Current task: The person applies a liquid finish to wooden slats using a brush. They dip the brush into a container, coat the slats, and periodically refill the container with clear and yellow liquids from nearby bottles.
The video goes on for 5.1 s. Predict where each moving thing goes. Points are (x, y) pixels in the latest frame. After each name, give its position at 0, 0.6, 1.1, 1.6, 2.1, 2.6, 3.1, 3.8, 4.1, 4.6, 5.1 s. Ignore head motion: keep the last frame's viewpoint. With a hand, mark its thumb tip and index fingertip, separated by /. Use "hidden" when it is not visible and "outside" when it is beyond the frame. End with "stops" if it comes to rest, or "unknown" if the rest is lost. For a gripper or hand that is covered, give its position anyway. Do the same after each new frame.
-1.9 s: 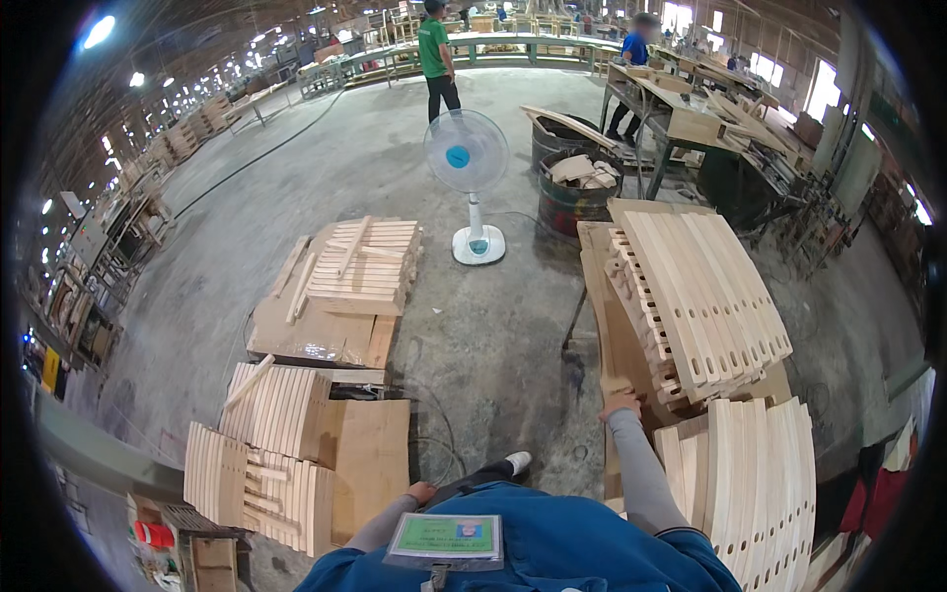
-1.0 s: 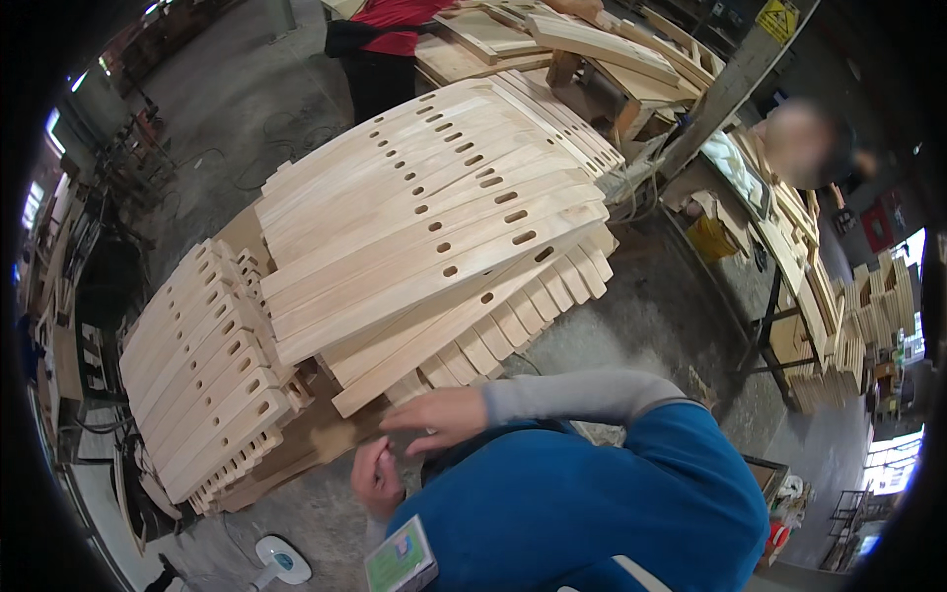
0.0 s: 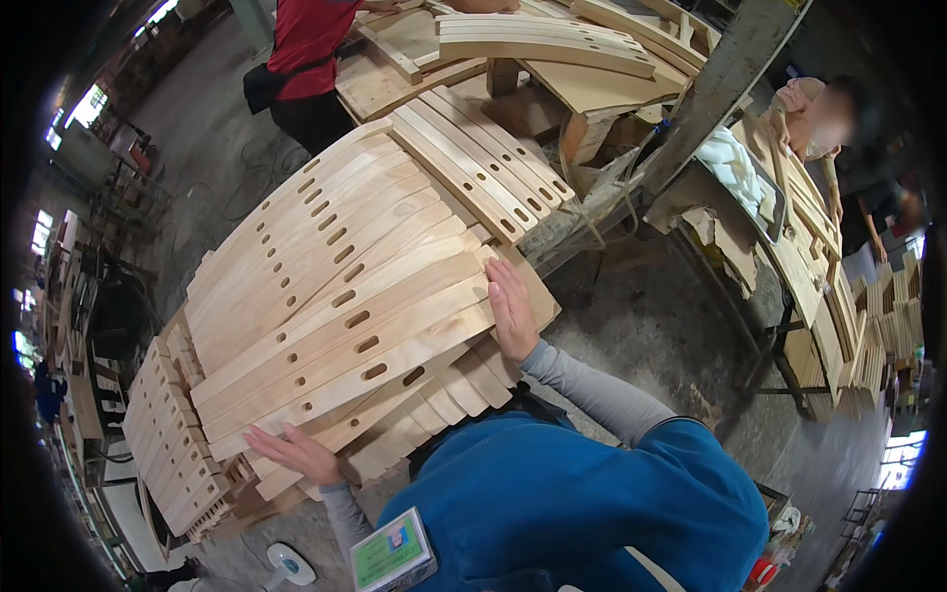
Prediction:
bunch of curved slotted wooden slats: (352, 352) (351, 350) (337, 337) (330, 339) (336, 345) (331, 343) (322, 345) (323, 344) stops
left hand: (284, 428)/(250, 428) (292, 423)/(263, 413) (290, 417)/(268, 403) stops
right hand: (491, 290)/(491, 266) (497, 295)/(484, 271) (469, 293)/(463, 266) (472, 290)/(464, 266) unknown

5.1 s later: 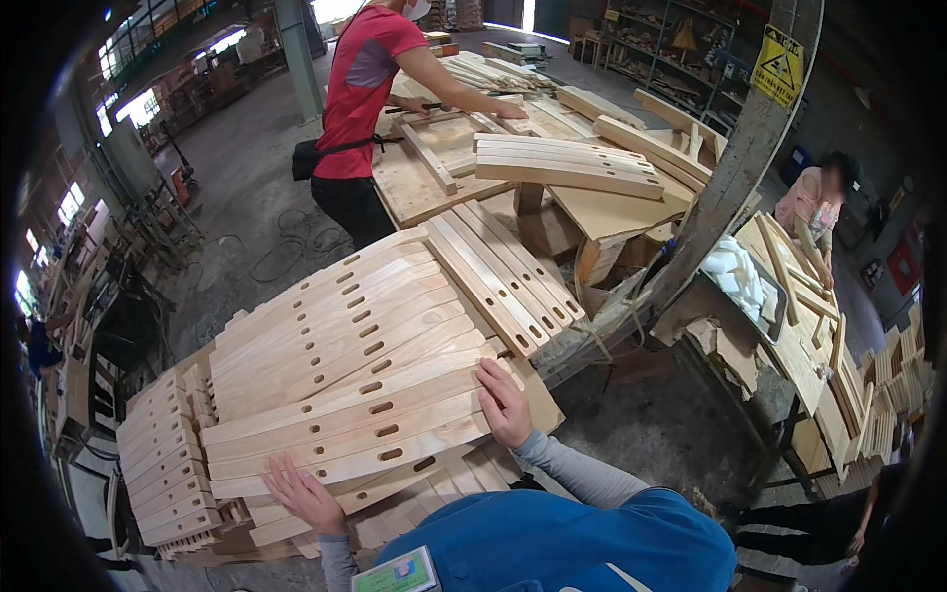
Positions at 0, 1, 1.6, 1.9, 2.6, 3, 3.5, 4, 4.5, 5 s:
bunch of curved slotted wooden slats: (351, 422) hidden hidden (351, 424) (351, 422) (349, 421) (383, 409) (408, 394) (341, 440) (302, 445)

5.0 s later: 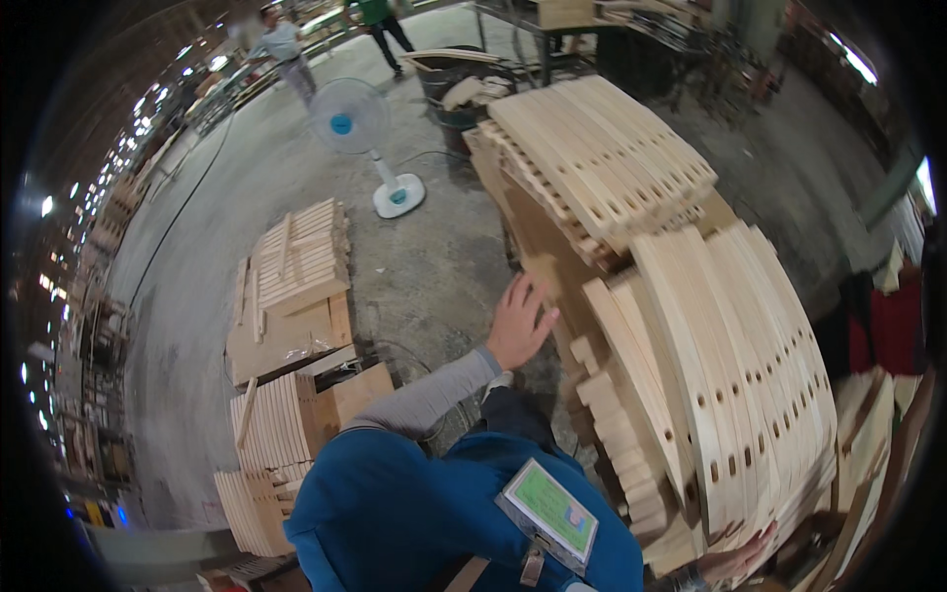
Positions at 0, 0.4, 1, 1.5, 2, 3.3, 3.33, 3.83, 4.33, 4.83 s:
white glue cup with flat grey handle: hidden hidden (556, 110) (556, 110) (556, 110) (518, 56) (516, 67) (491, 251) (578, 437) (599, 504)
thin wooden brush stick: hidden hidden hidden (533, 142) (533, 142) (385, 143) (381, 150) (319, 275) (344, 437) (375, 575)
left hand: (552, 313)/(544, 282) (431, 267)/(420, 242) (383, 215)/(378, 213) (426, 122)/(427, 126) (524, 95)/(532, 94) (515, 52)/(538, 57) (517, 61)/(538, 69) (511, 212)/(510, 241) (604, 389)/(599, 419) (620, 468)/(622, 483)
right hand: (763, 538)/(776, 524) (671, 287)/(670, 272) (455, 119)/(453, 117) (465, 103)/(467, 98) (488, 106)/(502, 102) (413, 141)/(423, 139) (401, 153)/(411, 152) (321, 301)/(322, 308) (346, 456)/(345, 461) (373, 574)/(373, 578)

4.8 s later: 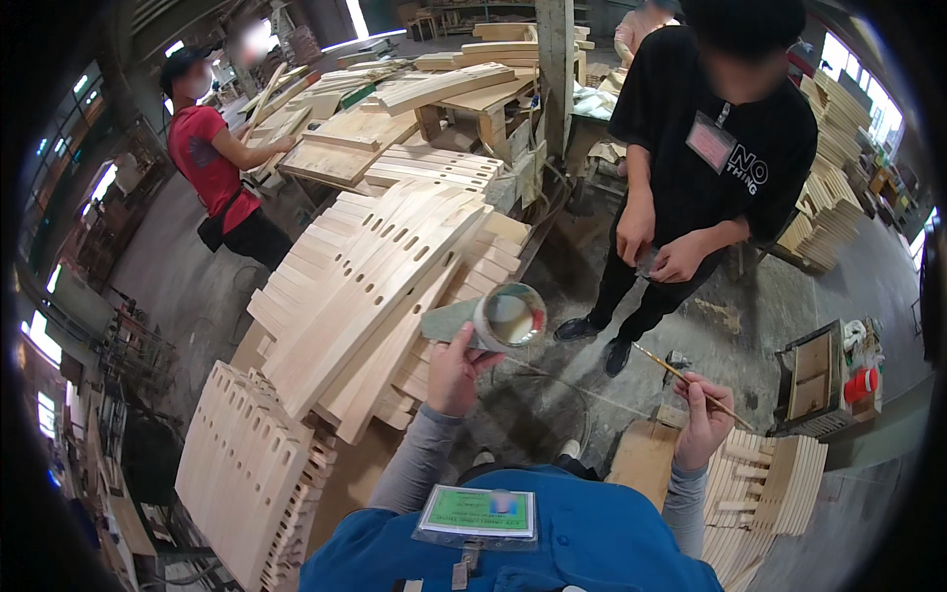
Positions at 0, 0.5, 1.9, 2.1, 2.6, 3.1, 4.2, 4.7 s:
white glue cup with flat grey handle: (503, 318) (561, 282) (632, 245) (644, 237) (660, 226) (674, 227) (688, 250) (692, 250)
thin wooden brush stick: (692, 386) (762, 320) (726, 277) (736, 272) (742, 265) (750, 271) (745, 299) (736, 313)
left hand: (466, 326)/(477, 316) (524, 290)/(527, 278) (607, 237)/(613, 229) (620, 228)/(626, 220) (640, 217)/(645, 210) (657, 219)/(661, 210) (676, 251)/(671, 244) (681, 250)/(677, 242)
right hand: (700, 389)/(702, 385) (761, 328)/(765, 324) (713, 273)/(715, 270) (724, 266)/(726, 265) (731, 258)/(732, 260) (745, 264)/(745, 267) (737, 297)/(736, 296) (728, 313)/(730, 312)

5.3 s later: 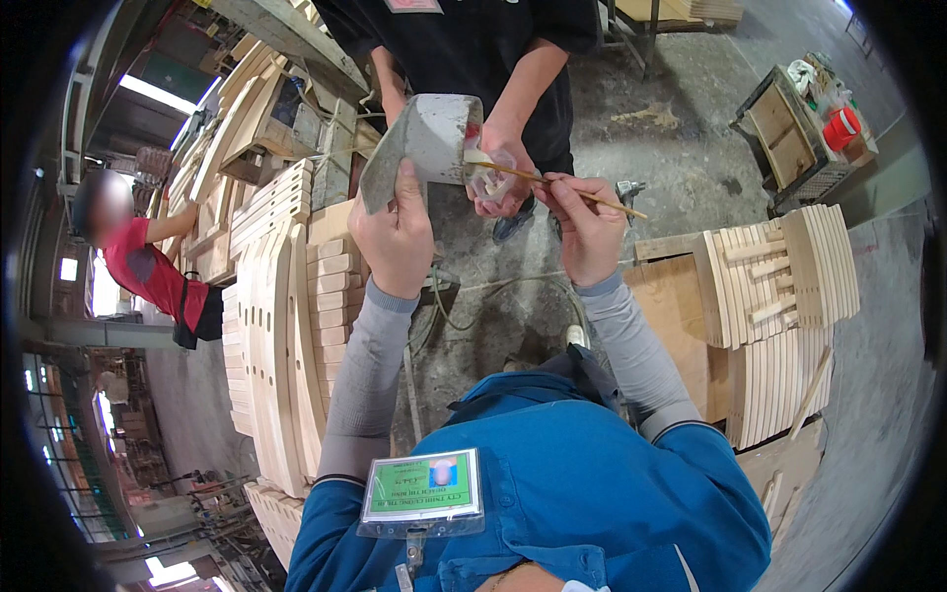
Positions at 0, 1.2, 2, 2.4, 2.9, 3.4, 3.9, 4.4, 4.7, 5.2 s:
white glue cup with flat grey handle: (440, 139) (431, 140) (426, 152) (438, 147) (349, 192) (341, 246) (357, 281) (348, 290) (342, 299) (388, 246)
thin wooden brush stick: (556, 185) (565, 156) (576, 179) (567, 166) (515, 104) (488, 67) (413, 212) (417, 295) (414, 274) (467, 291)
left hand: (404, 166)/(406, 160) (399, 168)/(402, 167) (393, 186)/(387, 170) (415, 188)/(393, 158) (316, 234)/(315, 214) (315, 283)/(323, 267) (335, 317)/(341, 298) (324, 318)/(332, 300) (309, 319)/(314, 302) (342, 269)/(350, 251)
right hand: (563, 187)/(566, 184) (580, 154)/(581, 155) (567, 181)/(573, 177) (542, 164)/(548, 166) (504, 110)/(512, 109) (499, 61)/(488, 48) (421, 203)/(426, 194) (419, 292)/(423, 284) (399, 279)/(400, 273) (456, 283)/(470, 290)

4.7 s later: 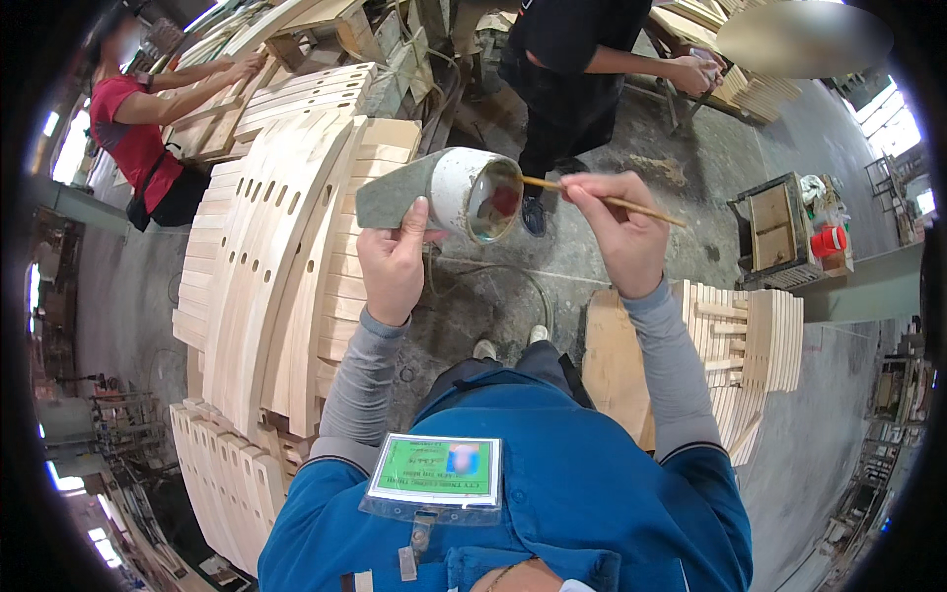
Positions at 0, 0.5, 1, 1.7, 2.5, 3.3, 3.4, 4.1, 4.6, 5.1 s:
white glue cup with flat grey handle: (471, 195) (548, 165) (629, 98) (760, 121) (803, 112) (836, 140) (837, 140) (856, 139) stops
thin wooden brush stick: (599, 198) (641, 232) (766, 161) (772, 121) (797, 91) (834, 123) (834, 122) (852, 113) (855, 110) (859, 107)
flat wooden stirring paddle: hidden hidden hidden hidden (880, 149) (842, 255) (845, 253) (865, 155) (868, 149) (855, 133)
left hand: (418, 202)/(424, 187) (491, 164)/(499, 152) (605, 82)/(605, 76) (756, 102)/(760, 115) (802, 100)/(804, 110) (836, 131)/(836, 136) (837, 132)/(836, 137) (855, 127)/(854, 133) (859, 115)/(859, 119) (860, 123)/(858, 128)
right hand: (578, 197)/(583, 191) (631, 222)/(646, 231) (768, 176)/(765, 168) (777, 134)/(775, 135) (877, 128)/(874, 114) (837, 255)/(837, 262) (841, 255)/(840, 261) (869, 156)/(869, 150) (869, 142)/(871, 140) (864, 131)/(864, 128)

